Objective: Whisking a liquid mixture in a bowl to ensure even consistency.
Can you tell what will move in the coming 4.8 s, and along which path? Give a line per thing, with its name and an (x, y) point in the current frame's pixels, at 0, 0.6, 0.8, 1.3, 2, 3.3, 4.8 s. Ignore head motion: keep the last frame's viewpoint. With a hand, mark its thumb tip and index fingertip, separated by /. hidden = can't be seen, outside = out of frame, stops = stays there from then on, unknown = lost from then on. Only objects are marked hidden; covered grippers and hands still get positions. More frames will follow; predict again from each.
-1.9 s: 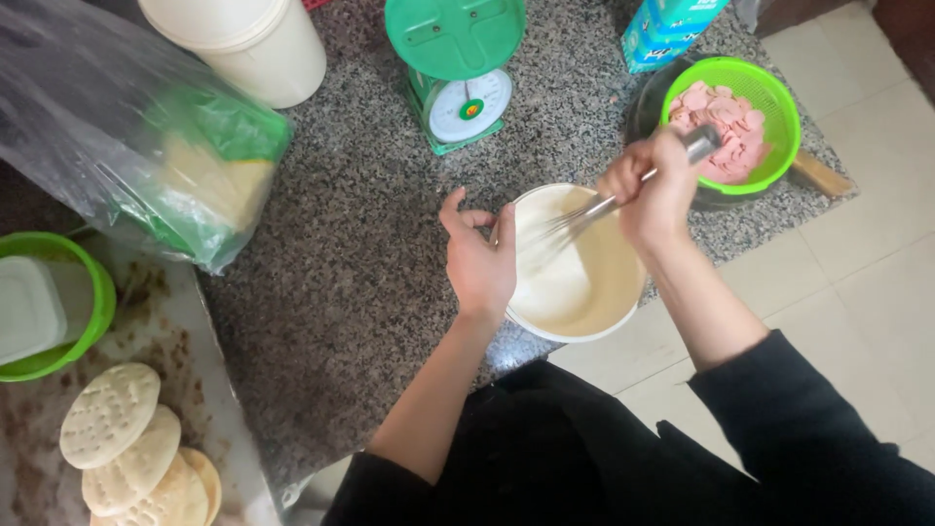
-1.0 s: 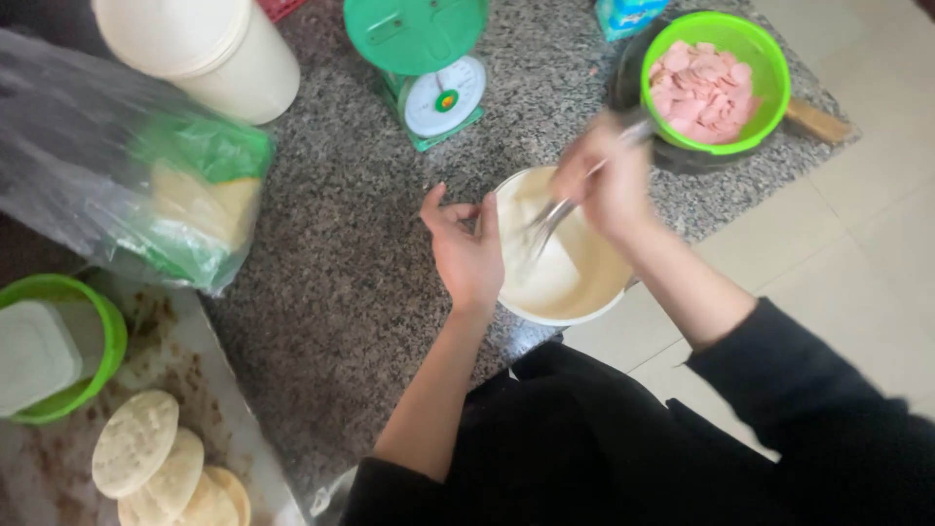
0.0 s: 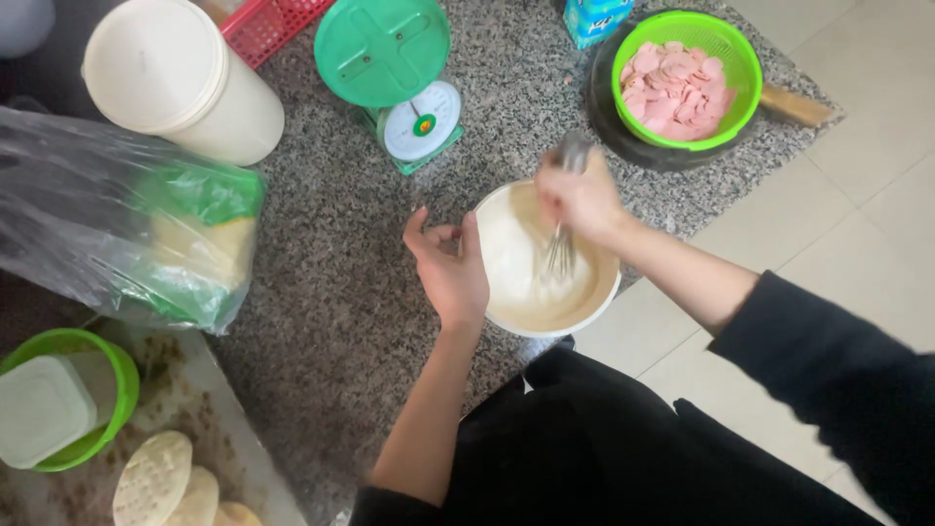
metal whisk: (564, 219) (563, 212) (557, 238) (545, 225) (557, 222) (568, 286) (583, 269)
white plastic mixing bowl: (542, 259) (543, 259) (542, 257) (541, 258) (545, 259) (511, 268) (526, 266)
left hand: (469, 219)/(426, 214) (467, 220)/(424, 216) (468, 218)/(424, 214) (468, 219)/(421, 214) (468, 218)/(424, 213) (464, 219)/(471, 209) (476, 207)/(479, 204)
right hand: (540, 185)/(549, 198) (547, 174)/(560, 176) (529, 200)/(550, 212) (539, 182)/(539, 200) (511, 191)/(519, 199) (583, 292)/(583, 289) (594, 263)/(618, 271)

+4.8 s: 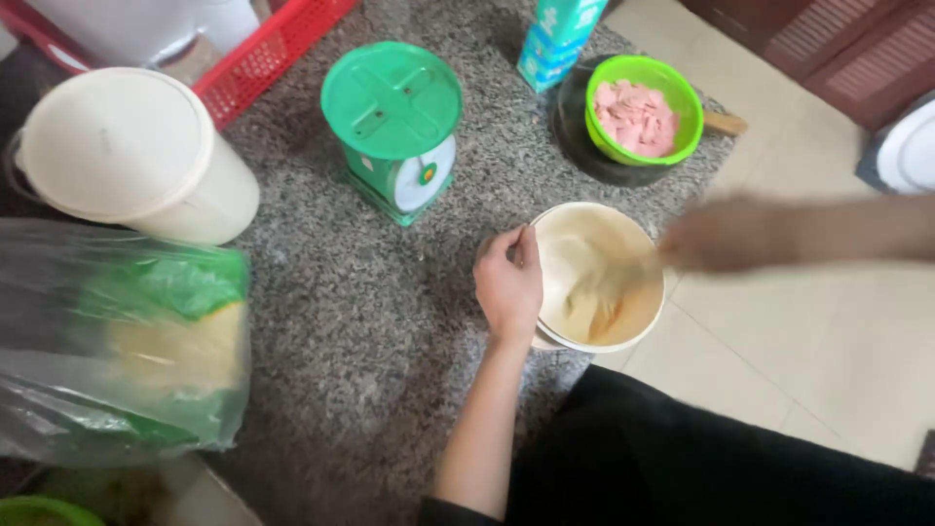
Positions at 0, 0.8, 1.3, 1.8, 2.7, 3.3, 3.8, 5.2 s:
metal whisk: (643, 269) (635, 248) (630, 246) (647, 257) (614, 226) (629, 261) (686, 206) (655, 236)
white plastic mixing bowl: (589, 278) (589, 276) (584, 268) (601, 267) (603, 253) stops
left hand: (527, 231)/(524, 229) (527, 229)/(520, 225) (522, 224)/(516, 221) (540, 220)/(535, 220) (543, 208)/(514, 203) (541, 207)/(488, 201) (544, 207)/(482, 206) (549, 205)/(532, 228)
right hand: (660, 260)/(672, 264) (646, 248)/(667, 248) (615, 245)/(670, 249) (657, 248)/(666, 247) (641, 223)/(649, 230) (662, 257)/(641, 248) (725, 154)/(741, 180) (679, 174)/(696, 184)

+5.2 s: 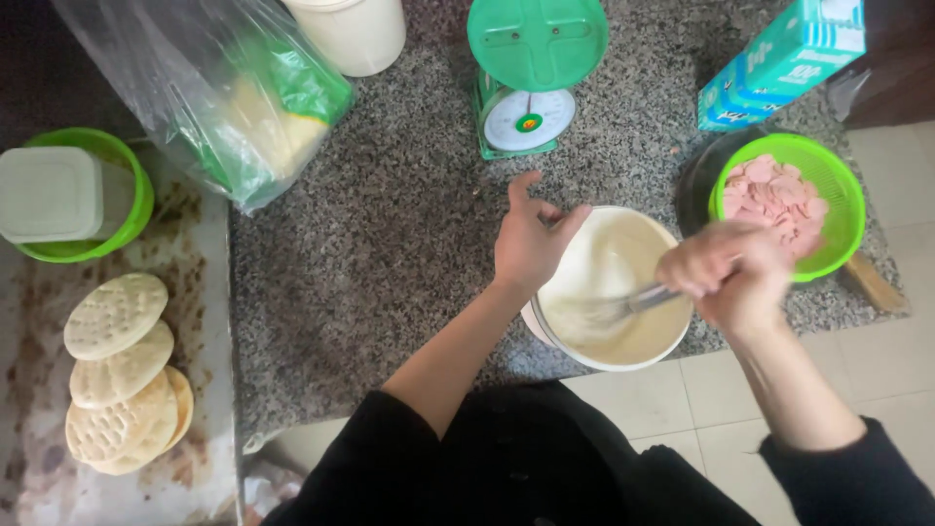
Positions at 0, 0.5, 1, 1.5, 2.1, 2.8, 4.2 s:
metal whisk: (646, 298) (681, 253) (671, 274) (642, 297) (651, 306) (686, 305) (658, 243)
left hand: (585, 209)/(560, 222) (582, 210)/(538, 179) (585, 207)/(536, 176) (586, 207)/(533, 173) (588, 207)/(539, 182) (583, 210)/(531, 178) (581, 207)/(533, 177)
right hand: (713, 257)/(724, 280) (836, 216)/(820, 258) (736, 229)/(714, 245) (693, 257)/(708, 277) (681, 270)/(695, 296) (796, 289)/(792, 326) (802, 193)/(784, 232)

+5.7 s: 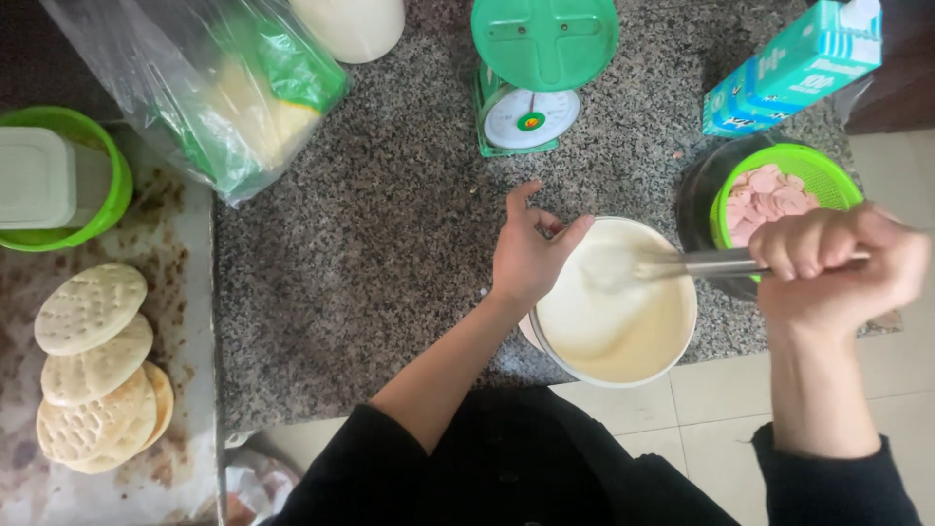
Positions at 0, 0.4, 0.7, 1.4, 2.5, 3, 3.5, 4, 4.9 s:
metal whisk: (698, 263) (685, 279) (672, 303) (666, 319) (674, 322) (663, 339) (661, 307) (684, 287) (663, 265)
left hand: (588, 220)/(536, 185) (572, 209)/(546, 186) (520, 201)/(557, 203) (613, 191)/(629, 215) (584, 392)/(547, 326) (637, 427)/(575, 365) (734, 393)/(631, 380) (802, 303)/(704, 320) (754, 425)/(668, 401)
right hand: (859, 221)/(843, 271) (777, 237)/(789, 274) (764, 282)/(759, 320) (756, 324)/(736, 363) (754, 306)/(752, 346) (739, 317)/(729, 364) (700, 259)/(719, 301) (690, 241)/(715, 267) (670, 212)/(694, 235)

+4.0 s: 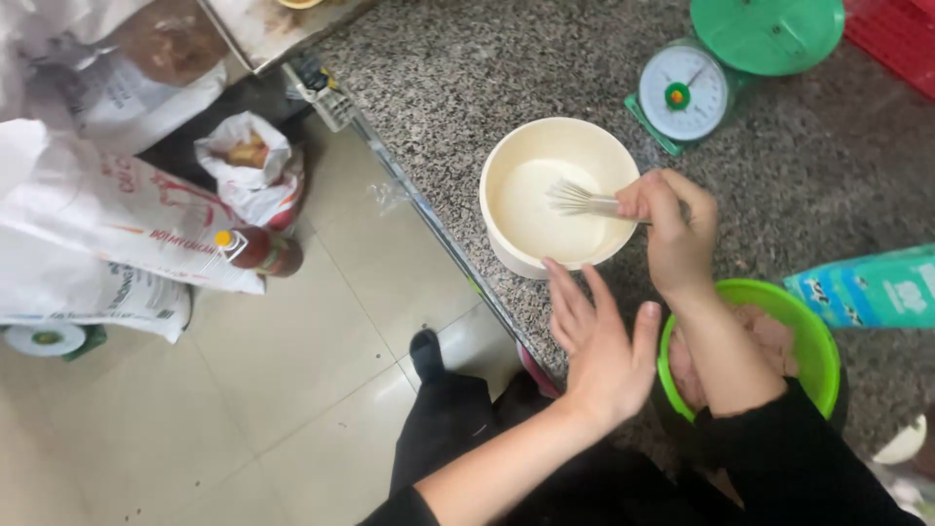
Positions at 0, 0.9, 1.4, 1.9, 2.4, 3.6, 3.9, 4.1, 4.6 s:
metal whisk: (608, 206) (618, 201) (614, 199) (600, 189) (581, 171) (561, 177) (570, 183) (559, 176) (584, 173)
left hand: (657, 306)/(591, 268) (524, 310)/(505, 261) (415, 220)/(485, 182) (557, 159)/(530, 89) (451, 123)/(447, 99) (564, 100)/(554, 91) (565, 104)/(558, 89) stops
right hand: (649, 173)/(642, 221) (668, 170)/(661, 212) (674, 165)/(667, 209) (684, 164)/(667, 203) (656, 151)/(643, 190) (644, 139)/(624, 185) (651, 151)/(644, 179) (646, 146)/(627, 186) (694, 147)/(666, 188)

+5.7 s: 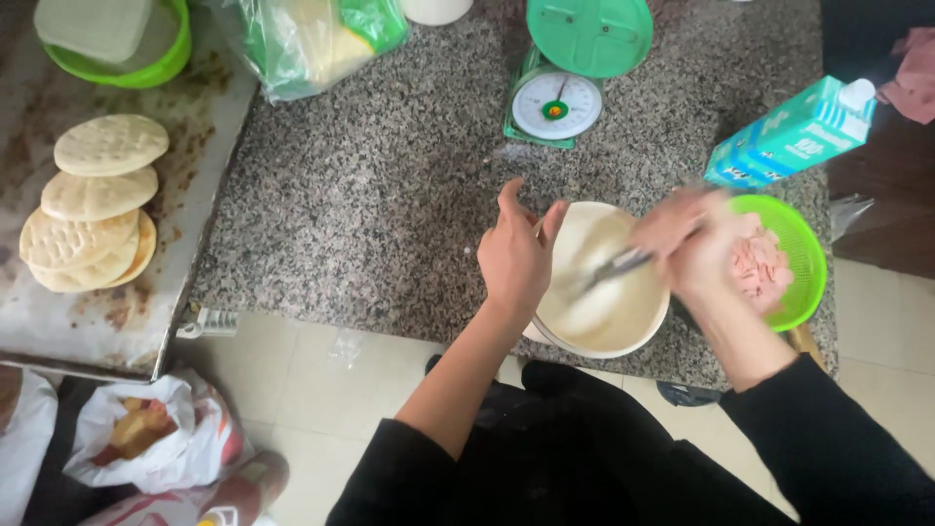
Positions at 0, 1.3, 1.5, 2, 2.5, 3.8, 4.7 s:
metal whisk: (625, 262) (625, 314) (608, 272) (627, 235) (638, 259) (588, 296) (626, 263)
white plastic mixing bowl: (593, 279) (587, 283) (584, 273) stops
left hand: (562, 209)/(519, 184) (553, 210)/(530, 201) (547, 202)/(519, 192) (545, 199)/(512, 180) stops
right hand: (699, 195)/(688, 235) (660, 327)/(634, 319) (638, 288)/(636, 274) (668, 254)/(664, 226) (681, 269)/(669, 253) (622, 317)/(593, 294) (660, 269)/(661, 268)

